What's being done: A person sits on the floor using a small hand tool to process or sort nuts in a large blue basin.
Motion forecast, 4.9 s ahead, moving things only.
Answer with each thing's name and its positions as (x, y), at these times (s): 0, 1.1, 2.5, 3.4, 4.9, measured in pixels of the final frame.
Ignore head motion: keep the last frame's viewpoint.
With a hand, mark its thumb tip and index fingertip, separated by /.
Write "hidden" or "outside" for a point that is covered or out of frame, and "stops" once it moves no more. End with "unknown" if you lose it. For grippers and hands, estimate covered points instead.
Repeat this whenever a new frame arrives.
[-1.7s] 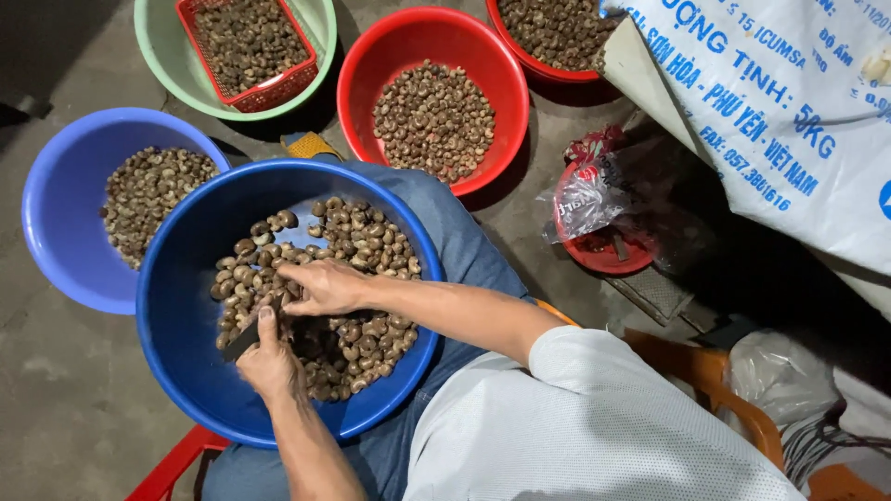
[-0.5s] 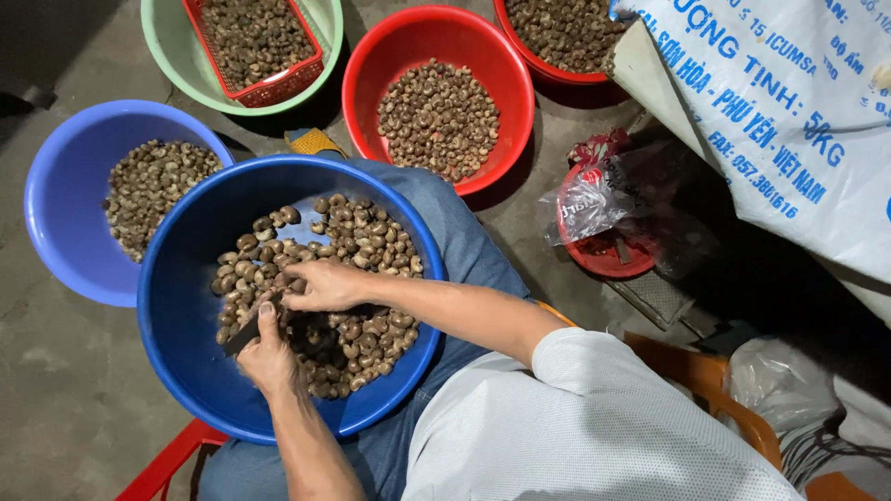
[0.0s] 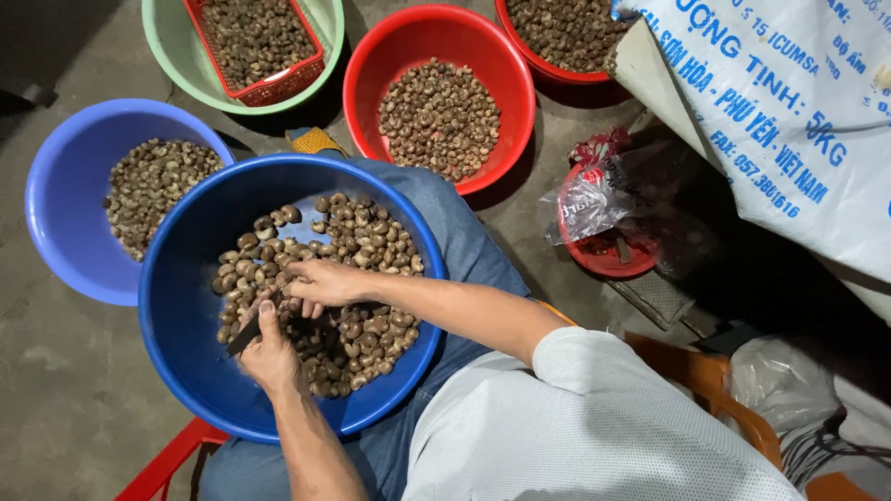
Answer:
small dark knife: (244, 337) (244, 339) (220, 333) (239, 332) (251, 336)
left hand: (260, 293)/(275, 304) (256, 302)/(267, 310) (232, 306)/(235, 294) (261, 297)/(259, 290) (267, 298)/(269, 294)
right hand: (298, 288)/(291, 282) (286, 293)/(278, 276) (297, 254)/(279, 235) (281, 286)/(266, 268) (295, 297)/(278, 271)

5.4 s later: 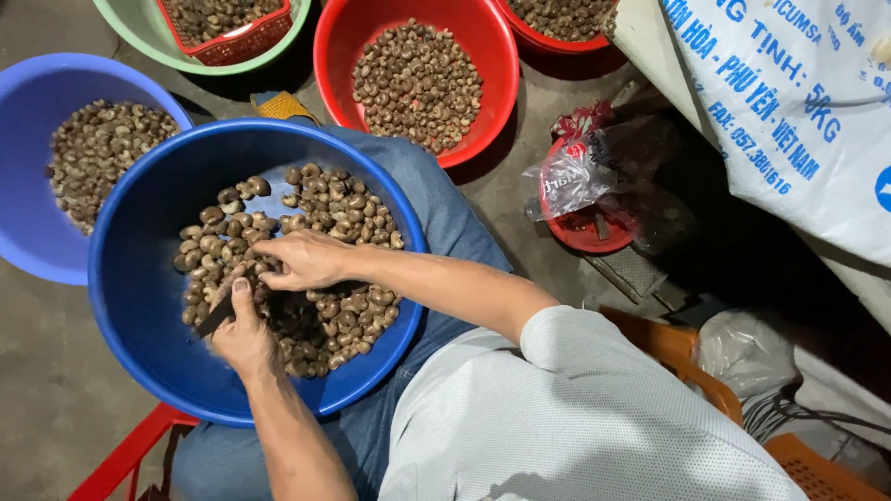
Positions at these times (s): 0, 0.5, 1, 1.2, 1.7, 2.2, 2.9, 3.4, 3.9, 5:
small dark knife: (217, 315) (217, 313) (219, 312) (218, 313) (217, 314) (216, 315) (216, 315) (218, 314) (219, 312) (198, 307)
left hand: (235, 269)/(240, 274) (235, 273)/(246, 275) (243, 274)/(243, 274) (240, 274)/(243, 274) (233, 267)/(248, 278) (235, 274)/(243, 278) (236, 281)/(236, 280) (236, 280)/(236, 276) (236, 276)/(243, 279) (215, 277)/(222, 265)
right hand: (267, 277)/(259, 260) (272, 277)/(259, 256) (272, 276)/(255, 257) (270, 275)/(254, 253) (272, 276)/(255, 253) (268, 264)/(253, 247) (268, 280)/(250, 243) (270, 275)/(244, 234) (270, 278)/(248, 241) (317, 138)/(318, 119)

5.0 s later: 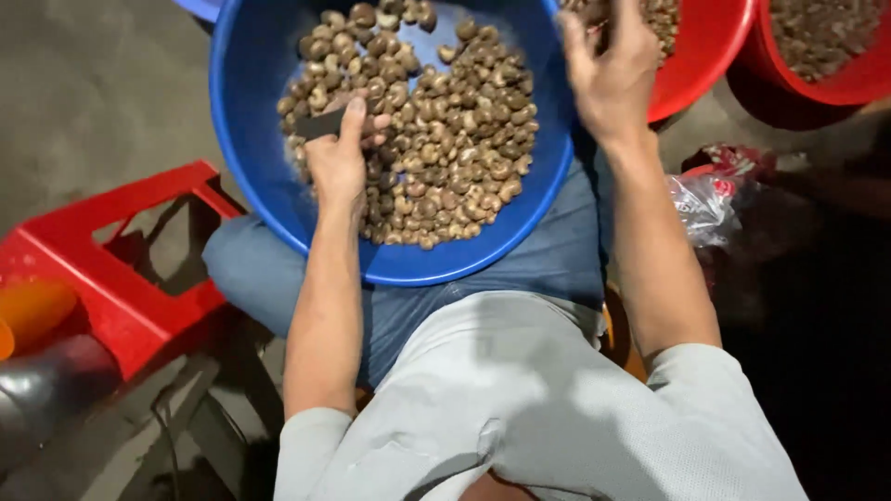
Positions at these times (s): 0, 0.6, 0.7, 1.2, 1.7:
small dark knife: (323, 124) (325, 124) (325, 127) (342, 143) (350, 147)
left hand: (357, 105)/(363, 96) (363, 102)/(365, 96) (365, 102)/(363, 97) (378, 116)/(376, 115) (384, 133)/(386, 121)
right hand: (562, 21)/outside (437, 108)/(431, 100) (432, 111)/(429, 107) (412, 115)/(422, 88) (416, 132)/(405, 105)

